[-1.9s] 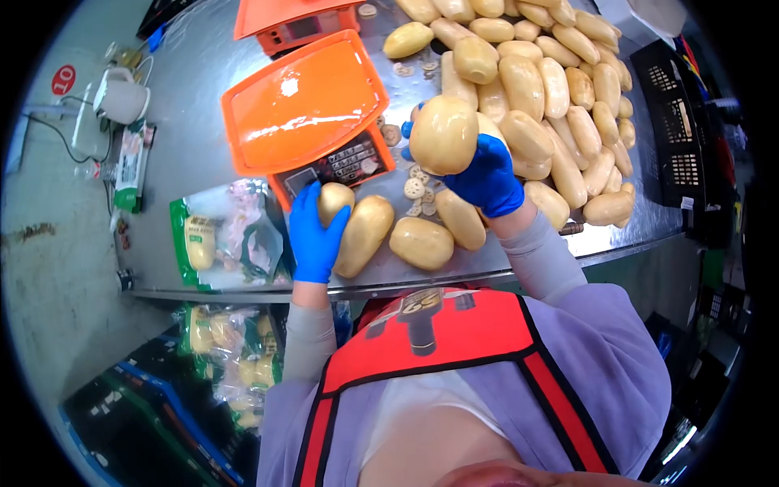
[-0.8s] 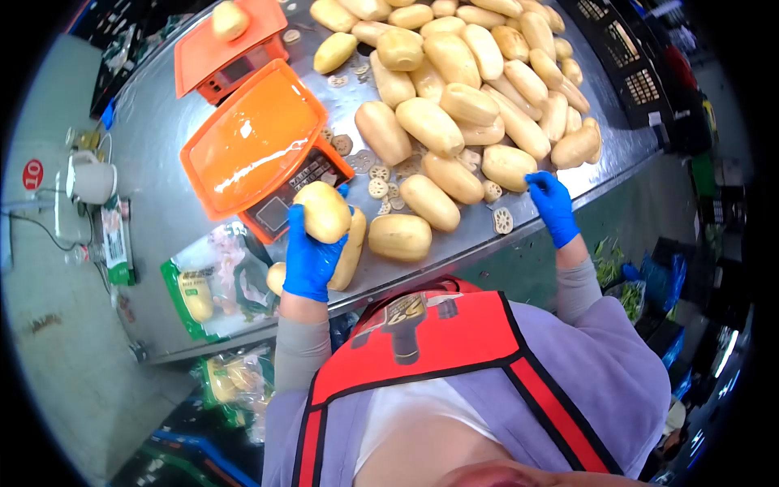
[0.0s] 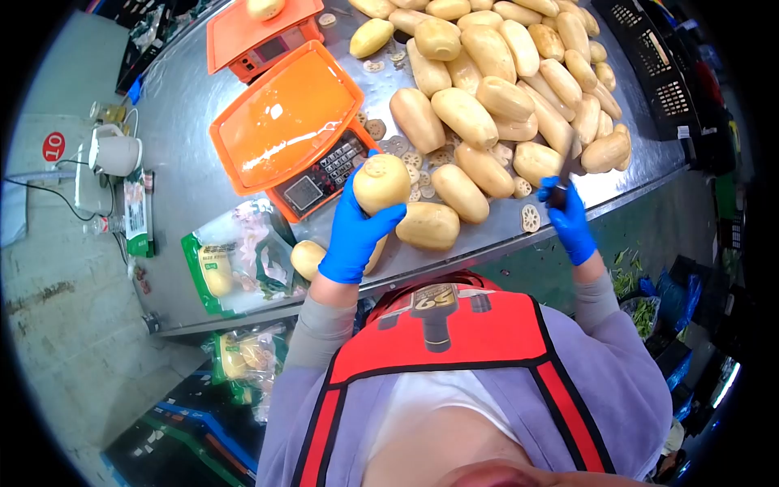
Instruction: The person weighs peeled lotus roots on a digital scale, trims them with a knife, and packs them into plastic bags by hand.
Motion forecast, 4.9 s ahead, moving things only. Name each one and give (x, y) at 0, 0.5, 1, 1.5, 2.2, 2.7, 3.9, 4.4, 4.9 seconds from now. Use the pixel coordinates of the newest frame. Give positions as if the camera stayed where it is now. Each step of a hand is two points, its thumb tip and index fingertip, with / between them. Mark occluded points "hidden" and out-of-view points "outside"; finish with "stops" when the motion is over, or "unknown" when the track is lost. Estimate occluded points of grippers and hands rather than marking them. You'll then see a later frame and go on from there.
stout peeled lotus root: (381, 184) (375, 198) (368, 213) (390, 194) (373, 203) (373, 201) (398, 181) (391, 200) (341, 231)
knife with dark handle: (565, 174) (390, 207) (479, 148) (432, 142) (366, 224) (459, 170) (558, 214) (563, 189) (563, 189)
left hand: (406, 210)/(375, 161) (405, 218)/(359, 172) (403, 232)/(347, 181) (415, 216)/(353, 156) (404, 222)/(391, 189) (403, 219)/(373, 168) (401, 179)/(400, 162) (376, 199)/(382, 157) (300, 272)/(282, 263)
right hand: (549, 207)/(548, 181) (439, 217)/(429, 196) (476, 159)/(477, 149) (425, 176)/(403, 182) (423, 216)/(430, 204) (475, 182)/(475, 173) (572, 223)/(579, 214) (451, 205)/(435, 178) (342, 247)/(334, 210)

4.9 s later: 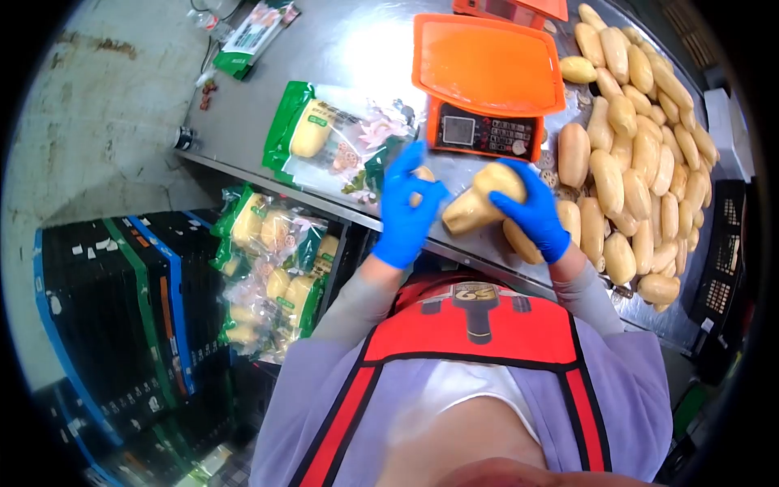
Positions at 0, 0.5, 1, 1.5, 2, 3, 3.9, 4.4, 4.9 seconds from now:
stout peeled lotus root: (499, 186) (378, 155) (344, 158) (328, 152) (293, 147) (284, 166) (304, 162) (304, 158) (317, 166)
pale yellow peeled lotus root: (312, 129) (312, 129) (303, 128) (293, 124) (281, 131) (300, 170) (302, 173) (307, 169) (290, 204)
green and clear printed plastic bag: (338, 140) (333, 141) (328, 142) (320, 143) (310, 143) (296, 142) (308, 141) (306, 140) (316, 146)
left hand: (441, 189)/(434, 169) (358, 174)/(366, 177) (343, 181)/(351, 178) (324, 188)/(327, 184) (291, 187)/(300, 178) (286, 165)/(274, 158) (275, 169)/(263, 158) (274, 163)/(266, 152) (298, 169)/(276, 152)
right hand: (495, 198)/(502, 166) (372, 146)/(369, 149) (350, 161)/(358, 157) (347, 164)/(348, 140) (323, 122)/(316, 114) (265, 105)/(252, 92) (323, 140)/(308, 125) (290, 141)/(295, 140) (321, 142)/(307, 140)

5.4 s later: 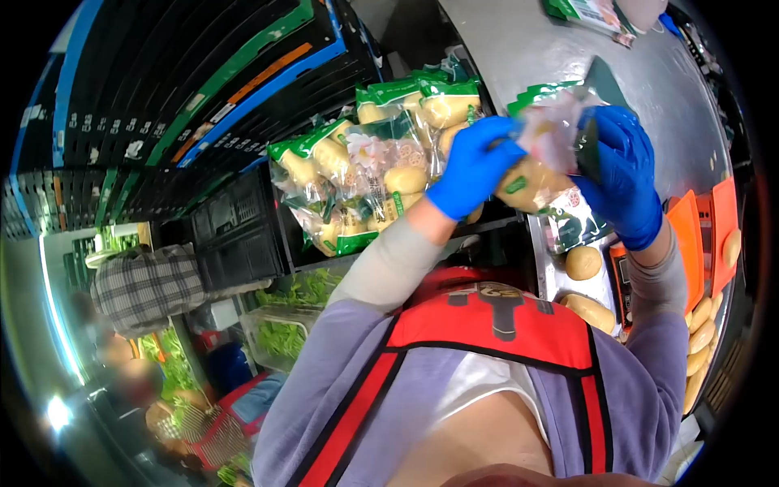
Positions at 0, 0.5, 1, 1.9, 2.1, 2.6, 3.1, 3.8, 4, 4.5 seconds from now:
stout peeled lotus root: (543, 168) (303, 204) (303, 187) hidden hidden hidden hidden hidden hidden hidden
pale yellow peeled lotus root: (521, 191) (309, 234) hidden hidden hidden hidden hidden hidden hidden hidden
green and clear printed plastic bag: (550, 152) (299, 208) (303, 187) hidden hidden hidden hidden hidden hidden hidden
knife with dark handle: hidden hidden hidden (611, 463) (611, 463) (611, 463) (611, 463) (557, 431) (564, 443) (633, 434)
thick peeled lotus root: (668, 369) (668, 369) (668, 369) (668, 369) (667, 371) (672, 368) (640, 376) (622, 381) (622, 373) (617, 383)
left hand: (518, 153)/(517, 131) (270, 206)/(276, 203) (309, 194)/(284, 181) (550, 144)/(556, 130) (601, 230)/(607, 220) (590, 241)/(598, 232) (629, 387)/(668, 377) (629, 410)/(626, 398) (624, 404)/(632, 384) (606, 415)/(640, 392)
right hand: (575, 166)/(572, 141) (475, 175)/(467, 138) (485, 231)/(481, 204) (647, 383)/(655, 381) (659, 389)/(671, 393) (676, 385)/(682, 375) (653, 402)/(658, 383) (543, 439)/(552, 439) (550, 449)/(557, 450) (605, 430)/(615, 432)

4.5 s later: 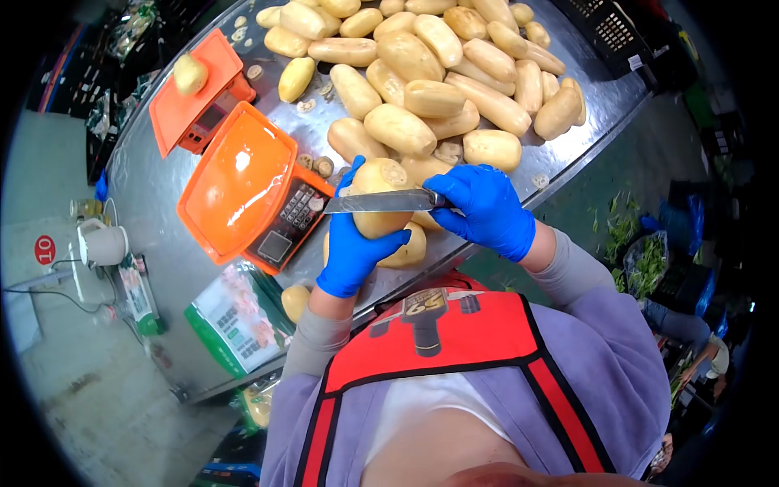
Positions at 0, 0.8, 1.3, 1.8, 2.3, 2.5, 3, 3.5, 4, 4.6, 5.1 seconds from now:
knife with dark handle: (392, 201) (396, 201) (417, 168) (456, 143) (521, 150) (513, 194) (508, 183) (505, 190) stops
thick peeled lotus root: (381, 197) (385, 196) (387, 210) (413, 185) (339, 181) (236, 171) (236, 178) (240, 182) (229, 177) stops
oblong peeled lotus root: (435, 99) (435, 99) (435, 99) (435, 99) (435, 99) (435, 99) (435, 99) (435, 99) (432, 90) (247, 141) (246, 144)
left hand: (407, 235)/(363, 168) (413, 233)/(369, 163) (413, 250)/(366, 165) (425, 224)/(379, 142) (379, 213)/(314, 139) (256, 181)/(222, 134) (228, 182)/(250, 148) (222, 198)/(242, 154) (234, 284)/(204, 266) (285, 347)/(264, 340) (285, 342)/(266, 336)
right hand: (436, 210)/(431, 190) (438, 201)/(430, 185) (448, 183)/(442, 169) (442, 171)/(426, 172) (496, 171)/(494, 149) (531, 192)/(524, 182) (519, 193)/(516, 179) (491, 141)/(488, 122) (437, 107)/(443, 77) (249, 159)/(261, 117) (315, 100)/(312, 85)

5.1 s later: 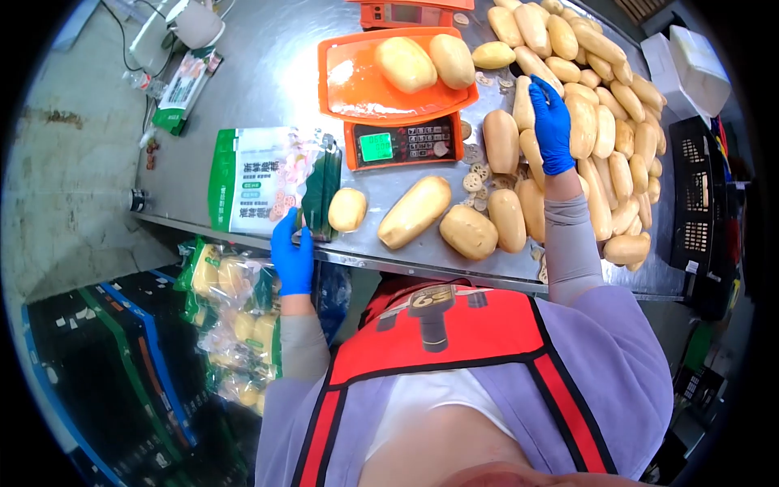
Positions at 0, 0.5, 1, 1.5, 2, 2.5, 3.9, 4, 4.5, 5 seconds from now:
thick peeled lotus root: (405, 65) (400, 64) (343, 122) (301, 192) (293, 193) (259, 166) stops
oblong peeled lotus root: (452, 61) (452, 61) (452, 61) (452, 61) (452, 61) (452, 61) (452, 61) (452, 61) (445, 56) (328, 196)
green and clear printed plastic bag: (275, 183) (275, 183) (272, 179) (269, 175) (237, 151) (229, 172) (262, 176) (268, 174) (268, 174) (249, 174)
left hand: (307, 232)/(294, 212) (320, 215)/(300, 194) (296, 207)/(295, 208) (277, 196)/(278, 194) (267, 183)/(264, 182) (312, 207)/(306, 199) (268, 208)/(277, 209) (267, 207)/(274, 208) (258, 207)/(269, 209) (335, 203)/(300, 170)
right hand: (532, 89)/(533, 78) (401, 97)/(398, 50) (371, 102)/(340, 112) (299, 211)/(301, 172) (289, 212)/(284, 173) (284, 202)/(268, 177) (288, 201)/(290, 205) (300, 199)/(303, 193) (440, 73)/(465, 44) (359, 218)/(357, 183)

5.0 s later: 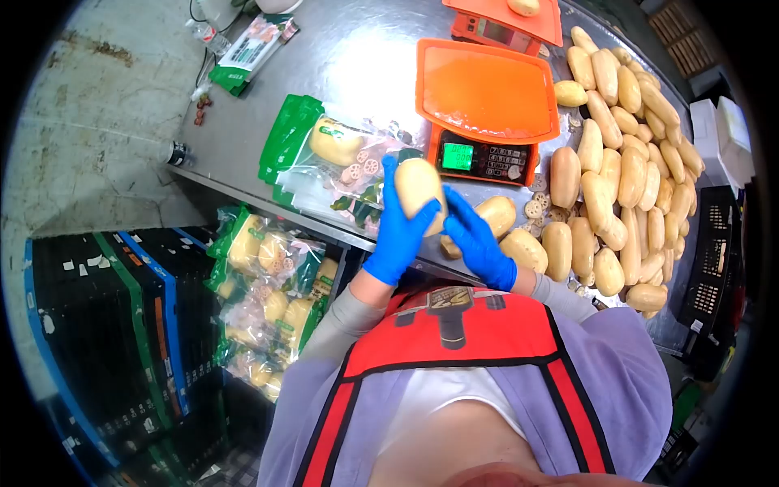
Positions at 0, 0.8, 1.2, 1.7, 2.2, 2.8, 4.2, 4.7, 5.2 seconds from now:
thick peeled lotus root: (336, 141) (336, 141) (334, 143) (302, 162) (300, 162) (285, 165) (328, 125) (328, 125) (309, 146)
oblong peeled lotus root: (420, 195) (452, 204) (387, 183) (325, 195) (323, 191) (311, 193) (489, 85) (475, 91) (475, 91)
green and clear printed plastic bag: (335, 155) (335, 155) (330, 155) (314, 176) (306, 177) (299, 175) (338, 142) (334, 137) (315, 150)
left hand: (428, 203)/(393, 162) (394, 217)/(408, 226) (376, 206)/(388, 215) (359, 219)/(370, 219) (359, 217)/(370, 219) (352, 209)/(363, 208) (354, 195)/(362, 205) (343, 171)/(349, 180) (342, 174)/(350, 179)
right hand: (447, 223)/(447, 188) (472, 214)/(464, 193) (404, 190)/(408, 178) (353, 200)/(349, 191) (345, 201)/(343, 187) (339, 197)/(343, 187) (491, 115)/(500, 84) (355, 168)/(352, 163) (331, 150)/(323, 154)

